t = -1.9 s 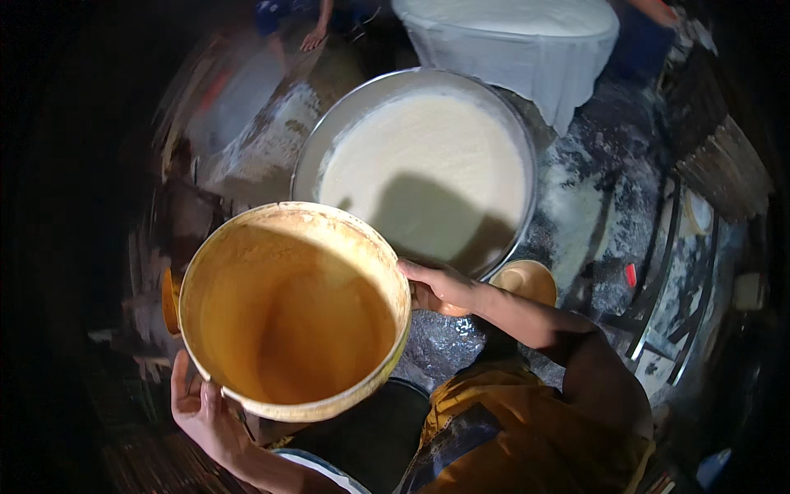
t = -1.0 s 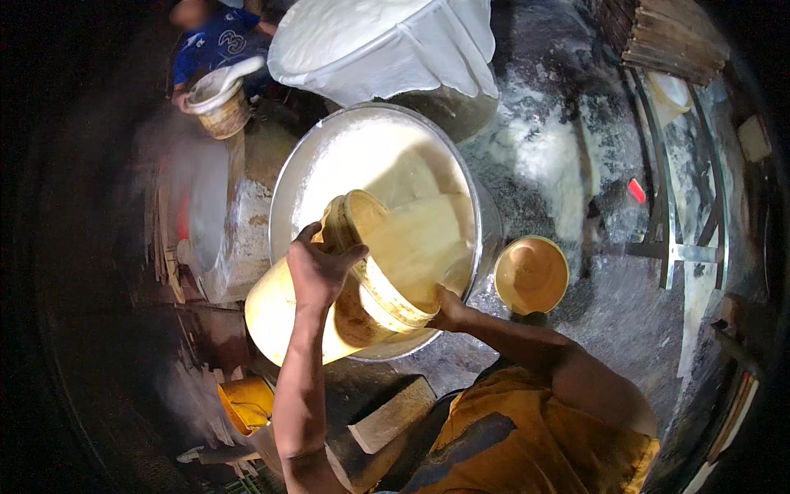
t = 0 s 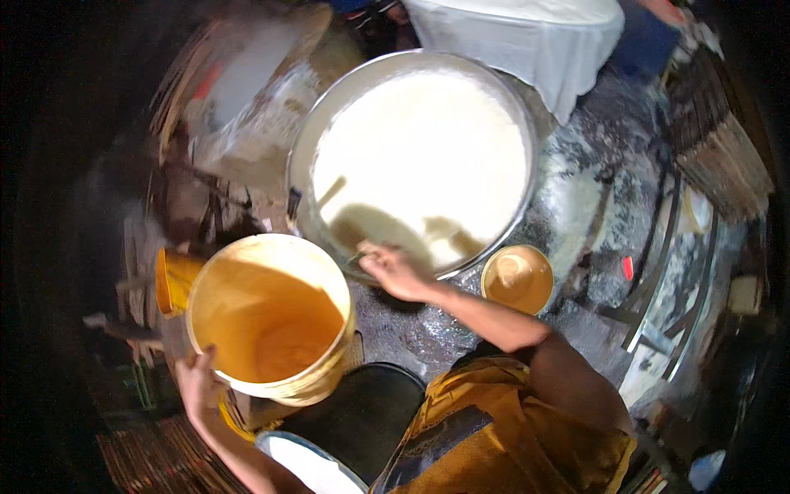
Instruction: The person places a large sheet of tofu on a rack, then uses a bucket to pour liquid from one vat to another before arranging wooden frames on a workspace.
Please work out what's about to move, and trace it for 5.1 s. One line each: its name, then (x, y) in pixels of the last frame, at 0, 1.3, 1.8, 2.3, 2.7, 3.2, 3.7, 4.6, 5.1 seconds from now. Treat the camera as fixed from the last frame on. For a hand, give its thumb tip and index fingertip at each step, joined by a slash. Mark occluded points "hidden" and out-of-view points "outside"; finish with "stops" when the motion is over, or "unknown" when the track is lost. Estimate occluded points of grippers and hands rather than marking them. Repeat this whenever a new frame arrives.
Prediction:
yellow plastic bucket: (274, 319) (348, 320) stops
yellow plastic bucket: (517, 280) (517, 280) (508, 284) (480, 314) (404, 360) stops
left hand: (210, 346)/(213, 349) (386, 343)/(392, 342) (521, 304)/(500, 297) (480, 351)/(475, 346) (432, 377)/(432, 374) (433, 363)/(440, 358) (417, 396)/(411, 392) (530, 279)/(531, 276) (647, 174)/(644, 158)
right hand: (371, 264)/(368, 247) (466, 232)/(475, 224) (487, 247)/(493, 220) (472, 236)/(485, 223) (469, 232)/(479, 221) (460, 236)/(464, 231) (477, 319)/(471, 303) (604, 359)/(605, 360) (663, 292)/(663, 298)

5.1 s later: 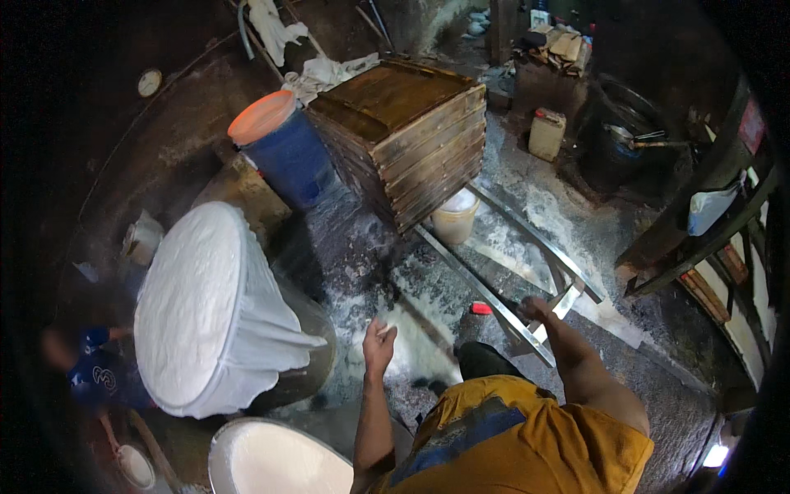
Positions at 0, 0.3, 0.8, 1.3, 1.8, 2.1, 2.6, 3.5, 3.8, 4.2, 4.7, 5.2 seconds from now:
dark wooden pressing board: (395, 96) (395, 96) (390, 112) (397, 102) (437, 189) (452, 247) (554, 378) (586, 487) (585, 489) outside stops
left hand: (394, 330)/(379, 318) (381, 210)/(362, 194) (359, 137)/(340, 138) (351, 129)/(342, 125) (337, 243)/(340, 228) (328, 271)/(332, 250) (476, 329)/(483, 315) (552, 486)/(550, 488) (563, 493)/(557, 492) (569, 431)/(567, 421) (453, 377)/(442, 371) (401, 361)/(396, 363)
right hand: (517, 310)/(523, 306) (498, 174)/(506, 171) (457, 76)/(469, 78) (462, 80)/(474, 85) (541, 199)/(539, 210) (550, 300)/(543, 310) (589, 454)/(578, 454) (632, 486)/(630, 489) (626, 492)/(627, 493) outside (535, 460)/(539, 462) (553, 380)/(556, 380)

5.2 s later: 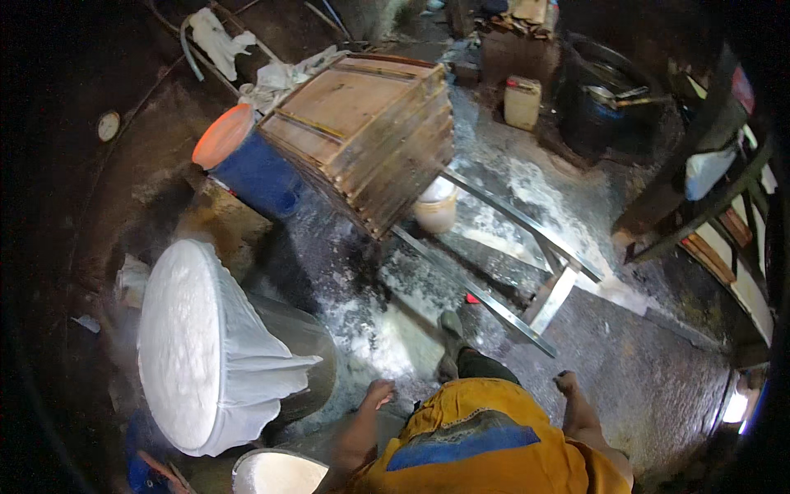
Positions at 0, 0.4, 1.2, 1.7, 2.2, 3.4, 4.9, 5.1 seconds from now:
light wooden tofu mould with lid: (346, 111) (346, 111) (351, 118) (351, 123) (366, 142) (505, 231) (499, 273) (499, 274)
left hand: (393, 384)/(390, 385) (301, 241)/(301, 244) (261, 145)/(263, 149) (253, 174)/(255, 176) (240, 204)/(254, 218) (367, 183)/(370, 191) (436, 287)/(437, 276) (435, 287)/(438, 278)
right hand: (553, 378)/(556, 376) (447, 270)/(453, 267) (332, 182)/(370, 172) (387, 180)/(413, 171) (444, 170)/(446, 184) (562, 279)/(551, 282) (516, 343)/(528, 338) (519, 343)/(528, 339)

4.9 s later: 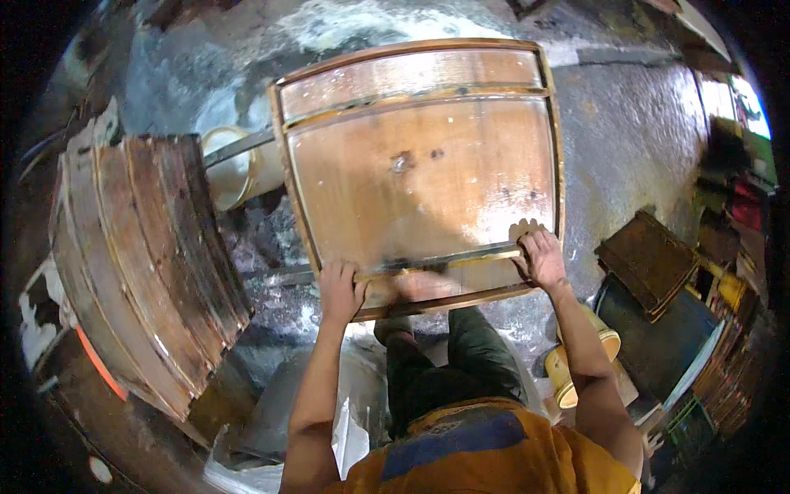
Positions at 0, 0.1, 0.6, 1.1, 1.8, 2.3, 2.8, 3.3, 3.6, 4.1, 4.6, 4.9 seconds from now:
light wooden tofu mould with lid: (420, 179) (421, 178) (424, 182) (436, 174) stops
brown wooden tofu mould with lid: (74, 266) (74, 266) (74, 266) (74, 266) (119, 308) (115, 330) (123, 342) (102, 400) (90, 450) (99, 407) (118, 380) (121, 373)
left hand: (366, 281)/(355, 270) (366, 281)/(357, 270) (360, 296)/(349, 285) (245, 360)/(222, 356) (190, 379)/(185, 371) (206, 398)/(198, 387) (217, 411)/(216, 395) (204, 438)/(201, 421) (175, 462)/(168, 444) (190, 444)/(187, 430) (218, 430)/(217, 404) (201, 405)/(203, 376)
right hand: (516, 258)/(525, 240) (518, 254)/(526, 240) (529, 266)/(541, 251) (474, 232)/(483, 213) (102, 89)/(110, 90) (105, 122)/(123, 120) (170, 223)/(180, 211) (69, 296)/(96, 271) unknown

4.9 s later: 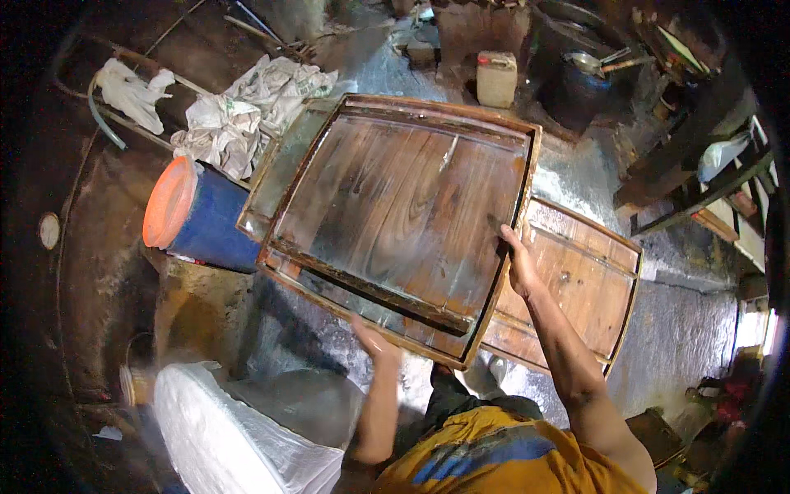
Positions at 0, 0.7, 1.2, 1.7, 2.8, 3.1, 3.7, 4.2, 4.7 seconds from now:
brown wooden tofu mould with lid: (395, 222) (419, 208) (452, 227) (564, 267) (563, 282) (559, 292) (557, 302) (562, 299) (553, 291)
left hand: (345, 316)/(356, 303) (298, 168)/(313, 185) (298, 187)/(312, 194) (436, 223)/(438, 227) (465, 313)/(455, 305) (464, 331)/(464, 328) (459, 328)/(464, 320) (497, 331)/(496, 311) (496, 346)/(490, 336)
right hand: (502, 227)/(516, 216) (505, 254)/(497, 258) (536, 252)/(520, 254) (633, 290)/(618, 290) (611, 370)/(606, 371) (605, 379)/(598, 377) (605, 379)/(601, 376) (596, 369)/(610, 356) (586, 376)/(591, 368)

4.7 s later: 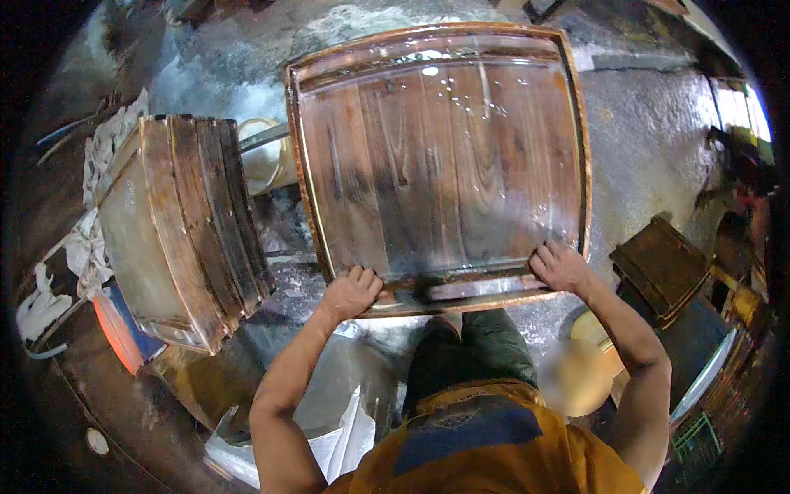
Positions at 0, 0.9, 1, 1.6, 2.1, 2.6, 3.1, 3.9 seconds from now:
brown wooden tofu mould with lid: (138, 241) (138, 241) (138, 241) (151, 266) (158, 254) (156, 266) (168, 280) (123, 335)
left hand: (384, 294)/(371, 286) (289, 304)/(268, 302) (234, 324)/(215, 331) (232, 325)/(226, 314) (242, 326)/(233, 315) (234, 322)/(225, 310) (283, 369)/(282, 359) (230, 409)/(223, 390)
right hand: (535, 275)/(540, 260) (486, 212)/(495, 195) (408, 177)/(406, 149) (173, 85)/(177, 81) (200, 64)/(208, 61) (179, 72)/(186, 68) (228, 171)/(235, 157) (97, 227)/(126, 207)

